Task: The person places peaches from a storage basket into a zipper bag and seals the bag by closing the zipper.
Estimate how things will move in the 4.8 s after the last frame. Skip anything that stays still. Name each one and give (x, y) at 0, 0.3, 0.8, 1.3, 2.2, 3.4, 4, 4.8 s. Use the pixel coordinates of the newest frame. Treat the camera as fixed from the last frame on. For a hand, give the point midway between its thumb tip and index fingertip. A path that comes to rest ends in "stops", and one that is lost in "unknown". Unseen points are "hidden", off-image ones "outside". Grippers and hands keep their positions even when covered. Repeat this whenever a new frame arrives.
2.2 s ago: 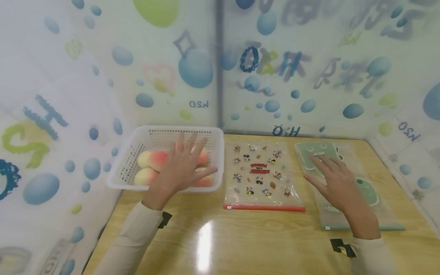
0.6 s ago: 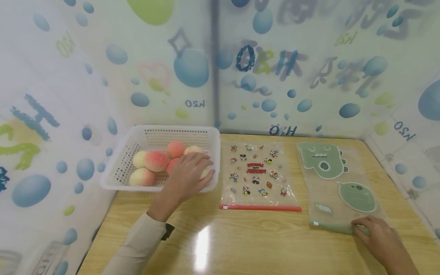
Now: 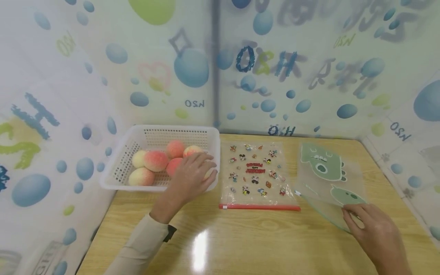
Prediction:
zipper bag with green dinosaur print: (333, 186) (323, 187) (308, 189) (302, 189) (298, 194) (300, 191) (293, 183) (299, 184)
left hand: (211, 168) (218, 171) (235, 178) (254, 187) (259, 194) (265, 183) (258, 179) (256, 174)
right hand: (341, 212) (332, 206) (308, 201) (286, 202) (280, 203) (299, 213) (301, 203) (296, 207)

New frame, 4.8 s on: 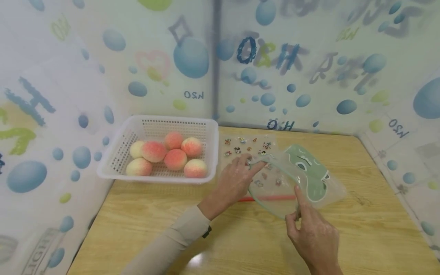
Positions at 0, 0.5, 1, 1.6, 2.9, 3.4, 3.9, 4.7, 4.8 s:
zipper bag with green dinosaur print: (296, 179) (301, 186) (304, 186) (302, 186) (302, 187) stops
yellow and pink peach: (195, 169) (195, 169) (195, 169) (195, 169) (198, 168) (199, 167) (199, 164) (212, 155) (216, 157)
left hand: (254, 168) (262, 174) (260, 175) (223, 164) (189, 162) (188, 164) (193, 160) (211, 157) (214, 159)
right hand: (293, 201) (293, 200) (289, 199) (288, 198) (286, 199) stops

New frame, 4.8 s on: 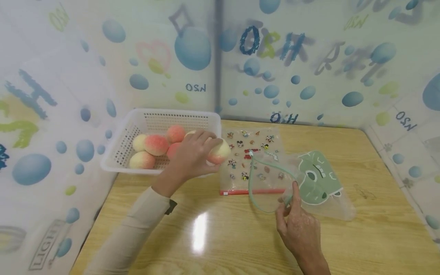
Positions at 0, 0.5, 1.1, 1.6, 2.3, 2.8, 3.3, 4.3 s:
yellow and pink peach: (218, 151) (235, 168) (259, 185) (299, 181) (320, 207) stops
left hand: (216, 153) (232, 170) (257, 189) (250, 182) (232, 170) (217, 159) (200, 148) (177, 141)

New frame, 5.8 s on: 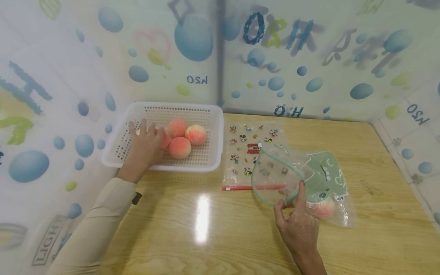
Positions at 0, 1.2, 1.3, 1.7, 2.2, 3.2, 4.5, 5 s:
zipper bag with green dinosaur print: (305, 182) (307, 182) (307, 182) (307, 183) (308, 183) (310, 184) (313, 186) (314, 186)
yellow and pink peach: (322, 207) (324, 209) (324, 209) (324, 209) (324, 210) (326, 211) (329, 211) (330, 211)
mostly red peach: (160, 139) (162, 138) (163, 138) (168, 136) (177, 136) (242, 162) (291, 176) (303, 180)
left hand: (159, 138) (161, 140) (163, 139) (169, 138) (178, 138) (236, 166) (266, 177) (252, 174)
right hand: (289, 193) (290, 195) (290, 195) (291, 195) (291, 195) (294, 194) (298, 194) (305, 193)

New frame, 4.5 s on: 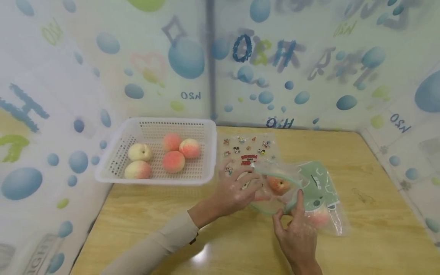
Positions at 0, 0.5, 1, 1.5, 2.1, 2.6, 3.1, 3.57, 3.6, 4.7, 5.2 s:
mostly red peach: (278, 183) (289, 187) (292, 187) (285, 186) stops
red and yellow peach: (173, 161) (173, 161) (173, 161) (173, 161) (173, 161) (173, 161) (175, 160) (176, 160) (176, 160) (191, 154) (200, 154)
left hand: (257, 186) (243, 183) (229, 177) (206, 166) (186, 156) (176, 150) (172, 155) (171, 160) (171, 160) (191, 155) (201, 152)

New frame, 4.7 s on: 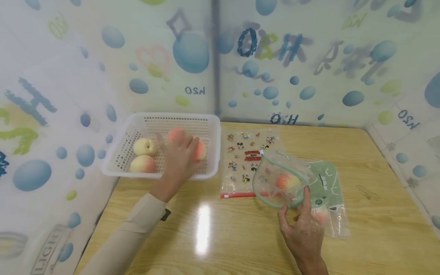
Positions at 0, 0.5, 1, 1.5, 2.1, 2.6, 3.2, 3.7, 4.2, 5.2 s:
red and yellow peach: (195, 150) (205, 149) (214, 149) (228, 158) (255, 174) (269, 175) (274, 179) stops
left hand: (195, 150) (206, 148) (214, 149) (228, 161) (251, 181) (262, 183) (251, 174) (240, 167) (231, 159) (201, 146)

